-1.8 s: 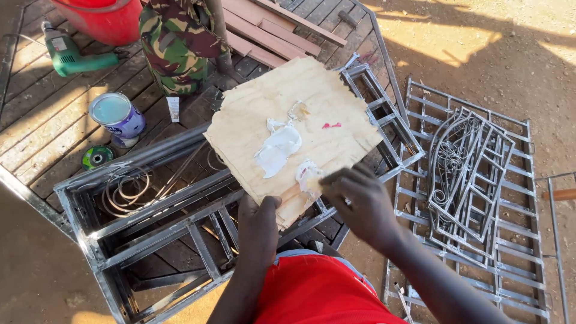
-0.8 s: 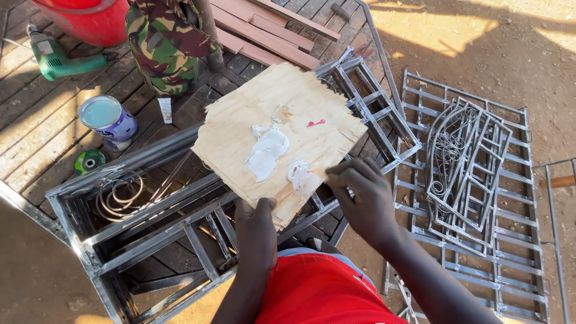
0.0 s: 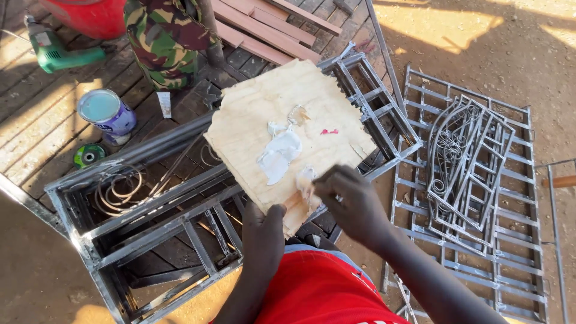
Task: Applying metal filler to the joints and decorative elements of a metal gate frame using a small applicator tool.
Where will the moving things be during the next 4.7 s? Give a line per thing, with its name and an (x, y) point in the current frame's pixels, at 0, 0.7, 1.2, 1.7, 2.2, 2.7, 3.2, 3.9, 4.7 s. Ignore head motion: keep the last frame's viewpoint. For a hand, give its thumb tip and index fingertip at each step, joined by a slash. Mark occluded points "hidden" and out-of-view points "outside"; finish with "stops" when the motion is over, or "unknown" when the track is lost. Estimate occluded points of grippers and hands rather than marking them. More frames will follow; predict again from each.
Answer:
plywood mixing board: (288, 141) (286, 140) (287, 137) (285, 145) (290, 142) (299, 146) (289, 142) (273, 129) (267, 105)
small wooden chip applicator: (310, 193) (306, 203) (318, 175) (323, 175) (309, 201) (315, 178) (317, 191) (342, 167) (340, 137)
left hand: (281, 208)/(280, 202) (276, 207)/(271, 193) (277, 204)/(273, 196) (277, 206)/(272, 191) (279, 206)/(276, 202) (270, 196)/(268, 179) (265, 192)/(263, 174) (262, 195)/(252, 177) (268, 201)/(260, 180)
right hand: (317, 189)/(320, 197) (315, 205)/(326, 212) (327, 175)/(329, 182) (333, 176)/(337, 182) (319, 203)/(324, 208) (326, 186)/(327, 193) (331, 201)/(332, 203) (352, 177)/(358, 181) (351, 156)/(358, 149)

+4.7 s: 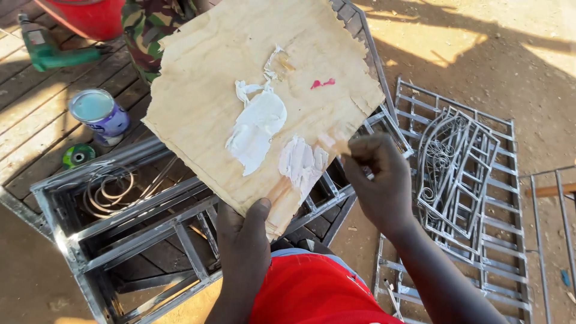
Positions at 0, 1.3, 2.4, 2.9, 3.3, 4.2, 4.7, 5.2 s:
plywood mixing board: (264, 108) (273, 133) (267, 129) (265, 132) (270, 135) (254, 149) (253, 153) (272, 146)
small wooden chip applicator: (335, 140) (320, 169) (357, 169) (307, 139) (308, 142) (294, 149) (294, 154) (311, 151)
left hand: (263, 203)/(256, 182) (269, 205)/(257, 178) (255, 210)/(237, 180) (254, 214)/(239, 186) (254, 212)/(239, 189) (247, 218)/(222, 191) (247, 221)/(223, 196) (267, 214)/(242, 186)
right hand: (346, 159)/(352, 152) (335, 173)/(328, 169) (366, 185)/(370, 174) (330, 195)/(302, 182) (339, 201)/(317, 196) (320, 233)/(307, 217) (315, 232)/(315, 203) (322, 226)/(323, 201)

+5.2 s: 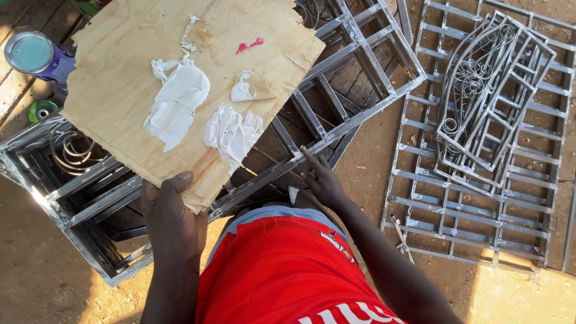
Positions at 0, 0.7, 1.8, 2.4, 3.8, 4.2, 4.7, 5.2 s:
plywood mixing board: (193, 86) (202, 87) (206, 83) (192, 82) (177, 91) (171, 91) (163, 100) (159, 97)
small wooden chip applicator: (252, 87) (260, 91) (261, 86) (251, 83) (229, 83) (224, 79) (215, 84) (214, 92)
left hand: (192, 174)/(167, 140) (200, 170)/(179, 144) (202, 168)/(183, 135) (193, 173)/(175, 144) (197, 171)/(174, 162) (192, 171)/(175, 164) (191, 177)/(165, 162) (197, 177)/(174, 165)
right hand: (304, 174)/(304, 146) (323, 163)/(319, 132) (324, 162)/(333, 133) (311, 149)/(312, 121) (291, 114)/(297, 82) (272, 125)/(266, 101) (271, 127)/(263, 120) (251, 129)/(210, 111)

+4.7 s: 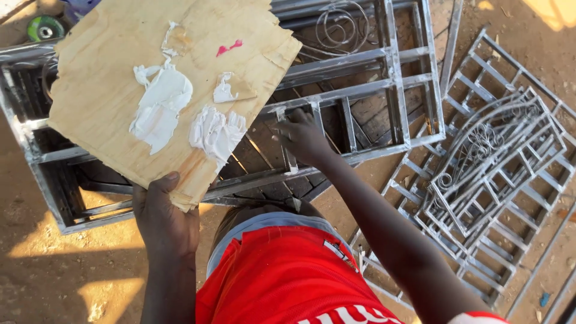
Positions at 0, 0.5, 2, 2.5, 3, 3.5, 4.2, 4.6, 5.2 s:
plywood mixing board: (173, 88) (170, 82) (9, 130) outside outside outside outside outside outside
small wooden chip applicator: (234, 89) (230, 96) (86, 128) (9, 161) outside outside outside outside outside
left hand: (175, 179)/(153, 151) (182, 178)/(163, 155) (82, 224)/(63, 204) (22, 260)/(9, 241) outside outside outside outside outside
right hand: (276, 138)/(271, 128) (254, 149)/(218, 120) (230, 122)/(222, 86) (205, 136)/(192, 108) (175, 179)/(177, 152) (147, 216)/(143, 193) (62, 203)/(26, 170) (58, 192)/(32, 159) (54, 187)/(38, 153)

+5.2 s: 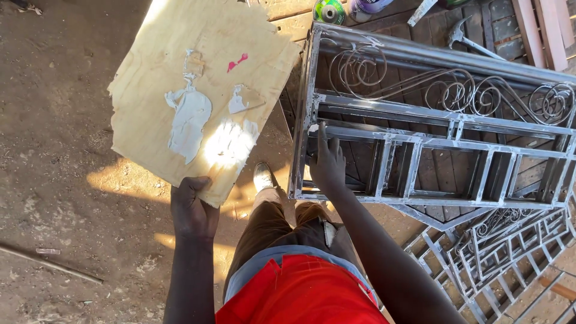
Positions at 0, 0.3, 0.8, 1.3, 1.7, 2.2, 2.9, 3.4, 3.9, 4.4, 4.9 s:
plywood mixing board: (203, 95) (200, 95) (204, 89) (217, 94) (218, 98) (213, 92) (191, 85) (196, 83) (192, 79) (195, 75) (195, 71)
small wooden chip applicator: (245, 100) (243, 103) (252, 98) (258, 105) (259, 109) (256, 103) (240, 95) (243, 94) (241, 89) (244, 87) (245, 82)
left hand: (203, 183)/(187, 152) (202, 179)/(181, 146) (204, 181)/(186, 153) (210, 182)/(194, 156) (214, 180)/(196, 151) (211, 174)/(192, 144) (197, 171)/(179, 141) (197, 170)/(180, 142) (193, 167)/(178, 141) (195, 162)/(179, 135) (195, 160)/(178, 135)
right hand: (316, 156)/(322, 124) (309, 159)/(309, 122) (319, 165)/(317, 129) (289, 164)/(304, 134) (292, 158)/(305, 129) (310, 131)/(327, 103) (306, 114)/(312, 95) (292, 119)/(302, 93) (295, 123)/(310, 97) (292, 127)/(302, 106) (292, 110)/(308, 91)

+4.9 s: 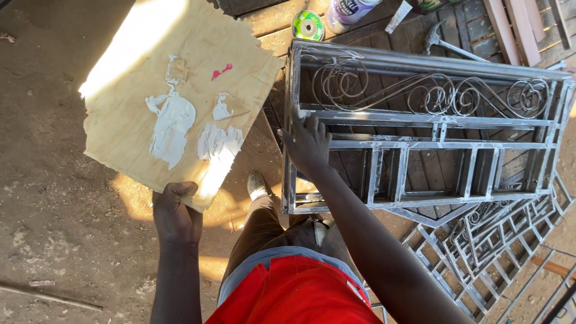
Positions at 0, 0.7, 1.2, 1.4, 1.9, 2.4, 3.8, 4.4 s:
plywood mixing board: (178, 101) (218, 88) (200, 69) (175, 25) outside outside outside outside
small wooden chip applicator: (229, 107) (268, 106) (261, 86) (242, 49) outside (489, 48) outside outside
left hand: (185, 190)/(166, 165) (224, 184)/(208, 161) (230, 168)/(202, 141) (209, 128)/(178, 102) outside (416, 83)/(395, 47) (526, 126)/(508, 92) (521, 124)/(504, 90)
right hand: (279, 130)/(293, 108) (281, 162)/(250, 138) (308, 174)/(286, 150) (320, 129)/(343, 83) (282, 74)/(322, 54) (408, 146)/(455, 123) (480, 179)/(509, 171) (471, 183)/(496, 162)

